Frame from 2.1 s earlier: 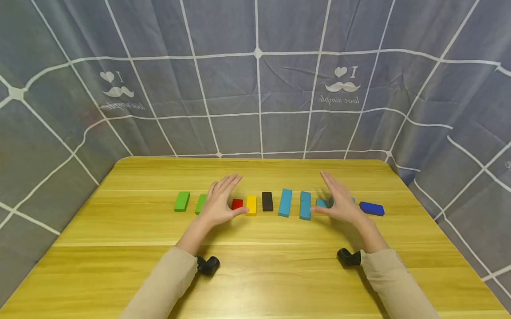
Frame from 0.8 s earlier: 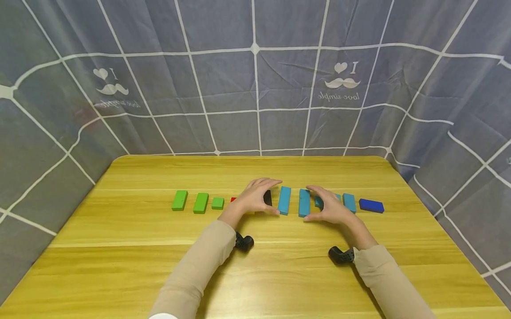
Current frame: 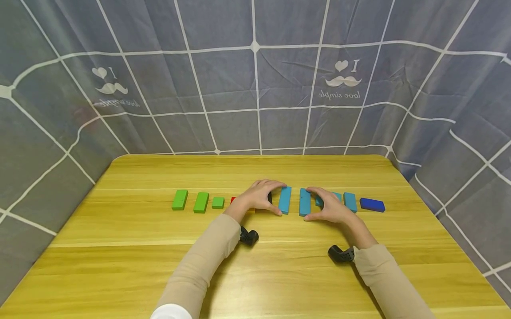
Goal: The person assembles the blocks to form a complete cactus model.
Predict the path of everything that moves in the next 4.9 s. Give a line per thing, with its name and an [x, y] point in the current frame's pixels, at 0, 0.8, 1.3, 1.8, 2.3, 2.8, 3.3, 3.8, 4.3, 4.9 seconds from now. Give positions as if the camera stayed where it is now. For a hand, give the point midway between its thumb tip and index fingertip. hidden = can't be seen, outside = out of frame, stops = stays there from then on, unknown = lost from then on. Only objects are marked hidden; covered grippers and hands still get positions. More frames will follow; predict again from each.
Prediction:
long light blue block: [285, 199] [285, 200] [286, 201] [289, 227] [293, 252] [294, 261] [295, 265] [294, 270] stops
long light blue block: [305, 202] [305, 202] [305, 202] [305, 202] [305, 202] [305, 202] [305, 202] [305, 202] [299, 205] [291, 222]
left hand: [282, 199] [283, 200] [284, 202] [287, 228] [291, 252] [293, 261] [294, 267] [293, 272] stops

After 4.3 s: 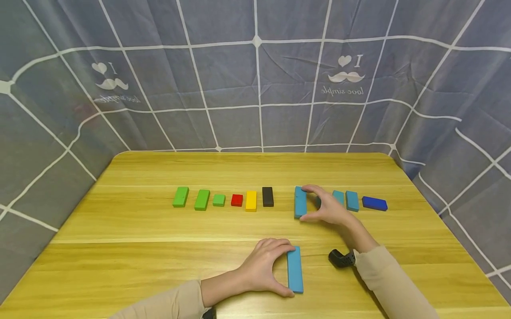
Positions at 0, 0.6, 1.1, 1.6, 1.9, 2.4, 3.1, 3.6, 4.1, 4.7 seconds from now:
long light blue block: [300, 203] [292, 220] [291, 222] [292, 222] [292, 225] [292, 229] stops
small light blue square block: [321, 199] [321, 199] [321, 199] [321, 199] [321, 199] [321, 199] [321, 199] [321, 199] [323, 198] [304, 198]
left hand: [294, 271] [293, 273] [293, 274] [293, 259] [291, 254] [290, 251] stops
right hand: [299, 203] [290, 221] [289, 224] [290, 215] [291, 219] [289, 224] [291, 220] [322, 196] [323, 201] [304, 200]

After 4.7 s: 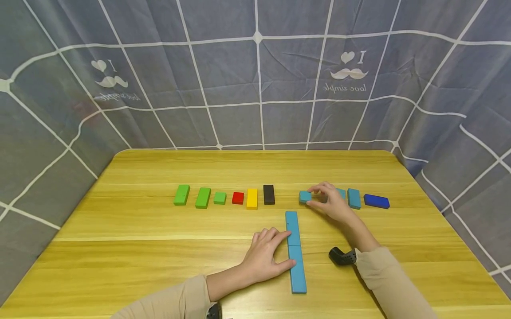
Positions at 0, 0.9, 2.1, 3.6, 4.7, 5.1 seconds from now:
small light blue square block: [305, 197] [290, 203] stops
dark blue block: [377, 201] [377, 201] [377, 201] [376, 202] [371, 194] [345, 201]
right hand: [306, 198] [291, 202] [292, 204] [380, 201] [378, 197] [351, 202]

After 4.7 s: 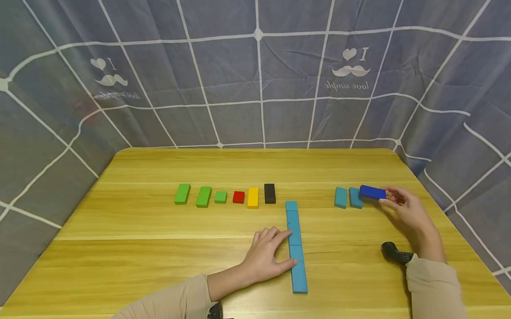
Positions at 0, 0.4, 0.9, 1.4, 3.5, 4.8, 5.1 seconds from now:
dark blue block: [373, 192] [347, 199] [317, 216] [312, 221] stops
medium light blue block: [341, 198] [341, 198] [341, 198] [341, 198] [340, 198] [316, 203] [316, 205]
right hand: [380, 195] [353, 200] [322, 216] [317, 222] [340, 197] [315, 202] [315, 202]

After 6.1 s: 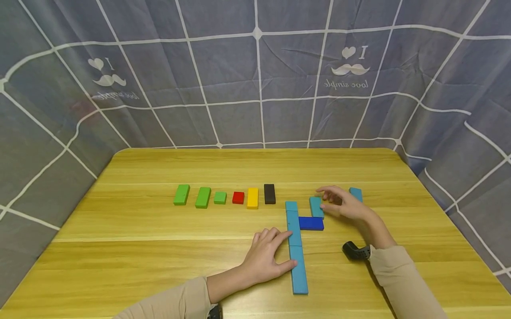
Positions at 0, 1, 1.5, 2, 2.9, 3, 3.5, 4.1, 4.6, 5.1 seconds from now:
medium light blue block: [356, 195] [356, 197] [356, 196] [342, 191] [315, 184] [314, 185] stops
right hand: [318, 199] [354, 197] [355, 197] [341, 191] [314, 185] stops

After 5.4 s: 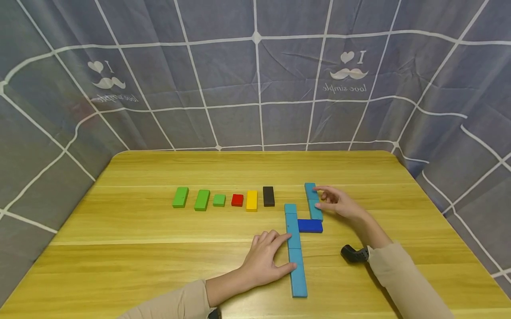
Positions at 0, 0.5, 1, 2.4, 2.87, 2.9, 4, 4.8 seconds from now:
black block: [268, 196] [268, 196] [268, 196] [278, 190] [286, 191] [286, 191] [288, 194] [288, 195]
left hand: [292, 250] [292, 250] [267, 201] [275, 191] [283, 191] [283, 191] [284, 191] [276, 185]

